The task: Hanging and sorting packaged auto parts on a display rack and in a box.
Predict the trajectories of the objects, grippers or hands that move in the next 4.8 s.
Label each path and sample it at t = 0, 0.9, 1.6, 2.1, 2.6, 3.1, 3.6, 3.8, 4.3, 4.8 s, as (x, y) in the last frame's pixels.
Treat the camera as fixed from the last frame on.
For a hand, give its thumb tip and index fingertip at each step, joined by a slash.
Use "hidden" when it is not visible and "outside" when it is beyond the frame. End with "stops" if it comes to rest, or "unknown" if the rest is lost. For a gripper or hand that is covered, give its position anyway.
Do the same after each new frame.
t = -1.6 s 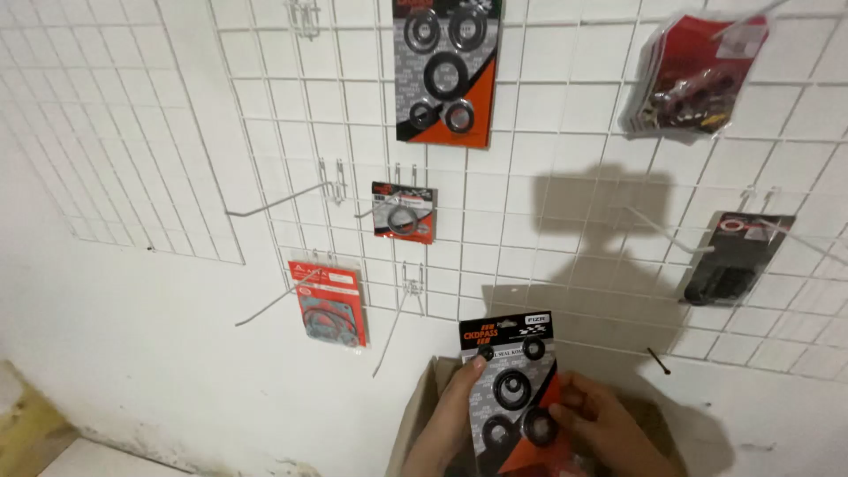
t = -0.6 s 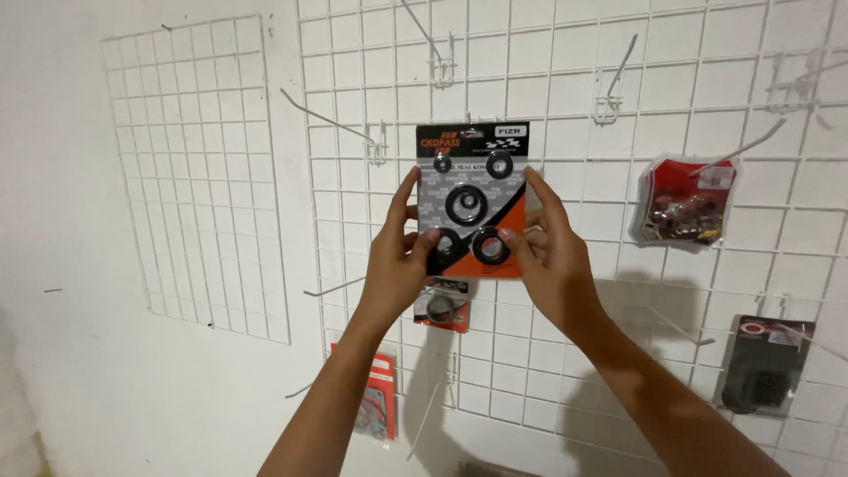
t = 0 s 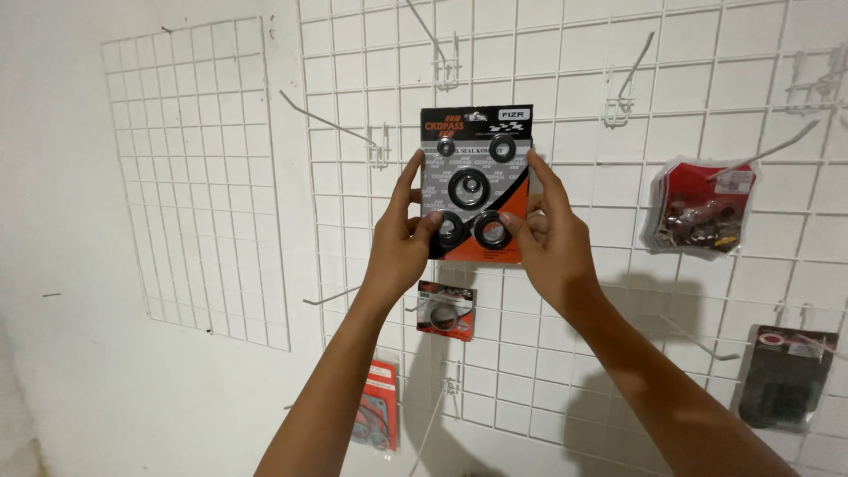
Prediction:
black and orange oil seal kit pack: (476, 184) (488, 191) (492, 189) (488, 200) hidden hidden hidden hidden hidden hidden
left hand: (432, 214)/(415, 153) (456, 209)/(444, 161) (460, 218)/(449, 167) (497, 317)/(480, 253) outside outside outside outside outside outside
right hand: (512, 218)/(537, 157) (522, 215)/(535, 171) (529, 225)/(538, 175) (533, 339)/(548, 280) outside outside outside outside outside outside

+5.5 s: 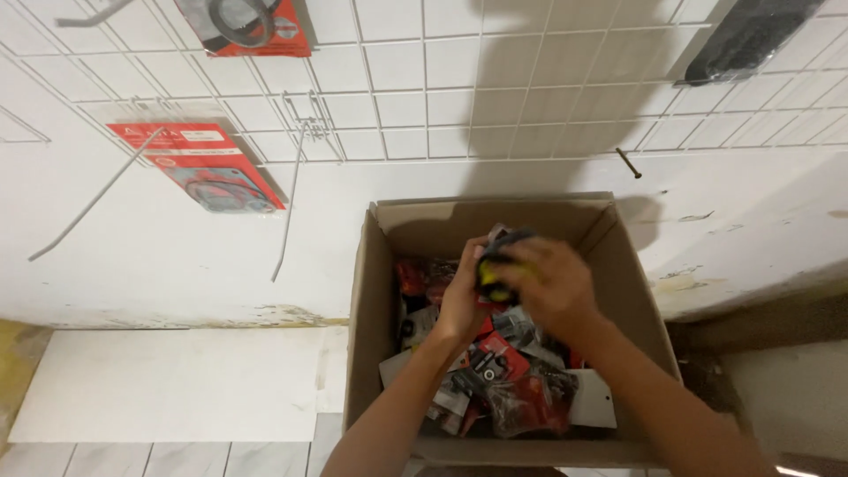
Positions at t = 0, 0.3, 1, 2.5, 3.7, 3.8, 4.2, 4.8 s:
yellow and dark gray cloth: (500, 269) (498, 268) (510, 260) (514, 258) (503, 245) (503, 245) (512, 237) (514, 235)
red clear packet of pink rollers: (493, 258) (493, 259) (495, 281) (474, 258) (470, 256) (465, 245) (484, 218) (479, 237)
left hand: (479, 249)/(497, 242) (476, 249)/(492, 238) (499, 254)/(506, 229) (462, 239)/(463, 208) (457, 239)/(453, 202) (454, 226)/(446, 196) (479, 188)/(459, 186) (465, 212)/(464, 192)
right hand: (515, 271)/(497, 269) (506, 280)/(483, 276) (531, 271)/(504, 269) (520, 253)/(504, 252) (530, 248)/(498, 231) (519, 257)/(501, 242) (528, 245)/(505, 227) (506, 260)/(511, 230)

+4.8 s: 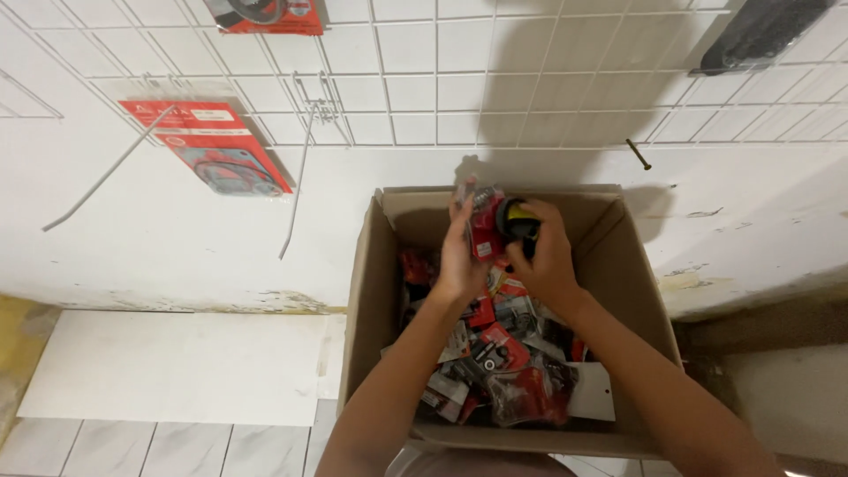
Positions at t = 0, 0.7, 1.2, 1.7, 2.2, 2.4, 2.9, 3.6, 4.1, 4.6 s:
yellow and dark gray cloth: (519, 223) (512, 234) (534, 221) (505, 242) (521, 230) (544, 216) (519, 232) (532, 227) (546, 217) (553, 213)
red clear packet of pink rollers: (484, 224) (497, 249) (507, 246) (498, 252) (504, 257) (513, 243) (502, 261) (510, 258) (514, 244) (514, 244)
left hand: (471, 198)/(470, 179) (478, 207)/(504, 194) (504, 196)/(494, 191) (496, 209)/(514, 205) (497, 225)/(510, 216) (506, 217)/(518, 210) (505, 218)/(499, 212) (509, 223)/(521, 222) (500, 220)/(508, 224) (506, 219)/(519, 220)
right hand: (510, 249)/(516, 219) (513, 256)/(524, 220) (549, 226)/(538, 201) (514, 255)/(503, 234) (529, 240)/(521, 222) (557, 224)/(549, 202) (524, 240)/(517, 227) (540, 235)/(533, 219) (557, 221)/(547, 204) (563, 217)/(555, 199)

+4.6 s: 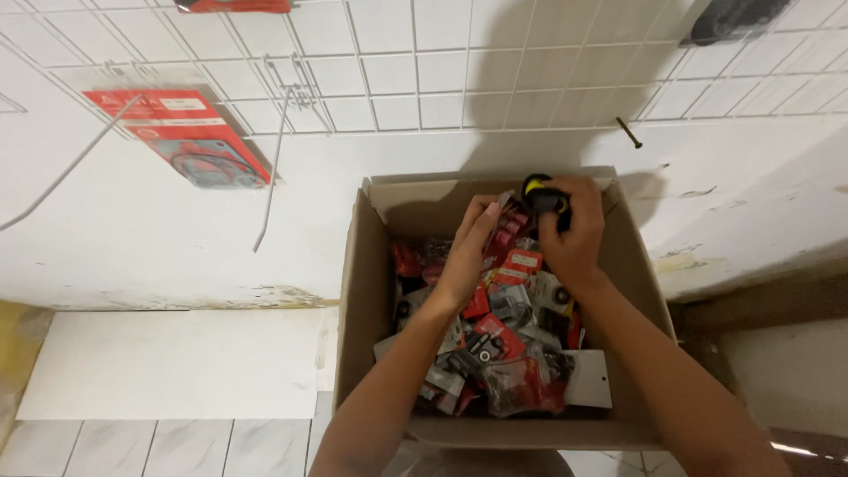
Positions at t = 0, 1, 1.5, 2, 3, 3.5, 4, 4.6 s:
yellow and dark gray cloth: (545, 199) (523, 217) (484, 251) (487, 245) (488, 248) (475, 252) (476, 248) (519, 224)
red clear packet of pink rollers: (505, 232) (500, 249) (497, 227) (476, 222) (462, 223) (462, 221) (460, 218) (487, 220)
left hand: (496, 206)/(510, 207) (491, 212)/(505, 211) (475, 221)/(490, 212) (437, 190)/(485, 194) (431, 205)/(442, 179) (443, 199)/(450, 174) (411, 196)/(456, 179) (448, 193)/(481, 190)
right hand: (554, 203)/(546, 184) (528, 229)/(524, 209) (498, 283)/(472, 267) (493, 267)/(481, 268) (496, 256)/(487, 234) (491, 259)/(473, 241) (492, 256)/(480, 241) (522, 235)/(511, 220)

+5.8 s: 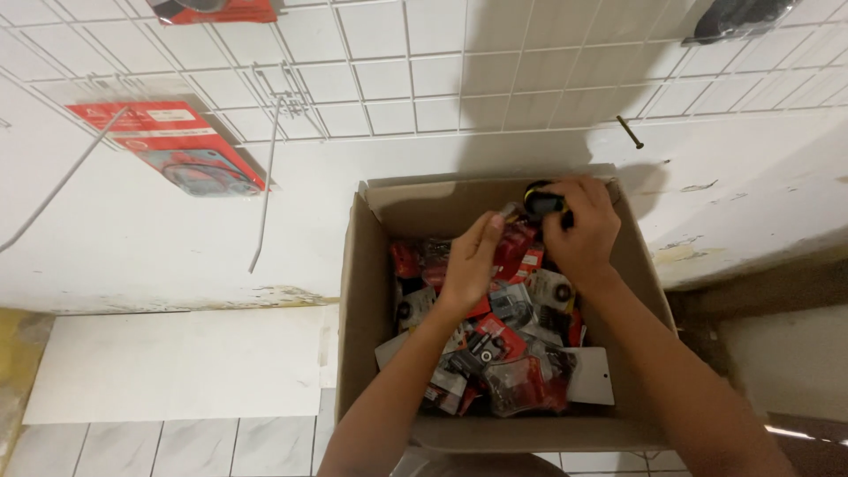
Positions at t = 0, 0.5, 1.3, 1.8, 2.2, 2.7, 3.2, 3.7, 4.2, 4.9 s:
yellow and dark gray cloth: (545, 204) (512, 225) (508, 224) (528, 209) (512, 221) (493, 230) (452, 284) (452, 287) (453, 269) (447, 292)
red clear packet of pink rollers: (511, 242) (504, 255) (490, 248) (482, 224) (491, 232) (483, 261) (471, 243) (471, 245) (479, 251) (477, 256)
left hand: (495, 219)/(504, 209) (494, 225)/(505, 216) (480, 209)/(483, 206) (447, 200)/(463, 192) (478, 203)/(478, 194) (472, 206)/(495, 210) (464, 220)/(472, 224) (474, 217)/(484, 219) (481, 241)/(489, 239) (439, 297)/(447, 285)
right hand: (562, 207)/(545, 192) (523, 229)/(509, 216) (505, 245)/(481, 237) (495, 241)/(506, 186) (480, 243)/(500, 202) (499, 246)/(502, 225) (462, 308)/(450, 279) (471, 314)/(453, 287) (470, 297)/(446, 268) (456, 318)/(442, 292)

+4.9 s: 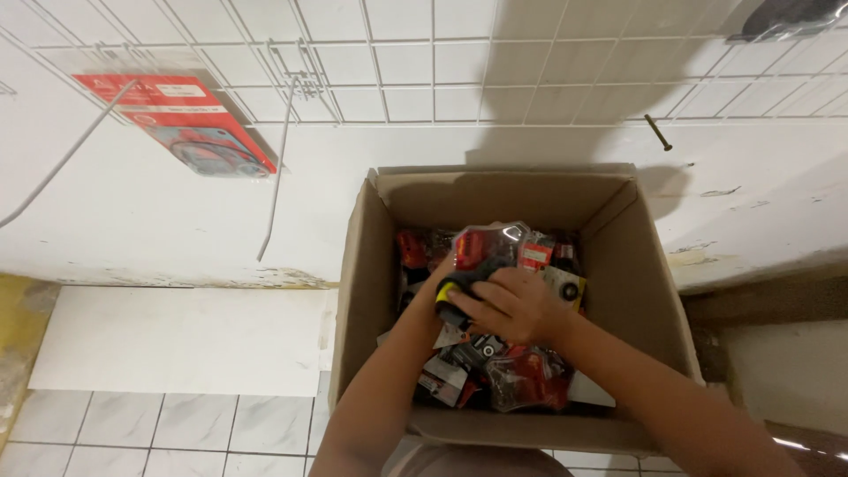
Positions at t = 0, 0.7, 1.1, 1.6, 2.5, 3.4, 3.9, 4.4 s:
yellow and dark gray cloth: (458, 294) (498, 234) (496, 235) (468, 279) (472, 280) (470, 284) (482, 273) (524, 221)
red clear packet of pink rollers: (488, 254) (473, 258) (469, 254) (475, 240) (498, 244) (497, 244) (497, 240) (493, 254)
left hand: (447, 294)/(456, 282) (429, 309)/(435, 288) (463, 269)/(467, 242) (484, 242)/(483, 208) (508, 214)/(514, 217) (498, 213)/(511, 218) (499, 215)/(505, 212) (493, 215)/(505, 206)
right hand: (467, 321)/(454, 293) (504, 253)/(501, 221) (490, 250)/(499, 225) (467, 289)/(480, 278) (476, 299)/(476, 286) (472, 311)/(466, 275) (500, 283)/(472, 263) (512, 226)/(529, 208)

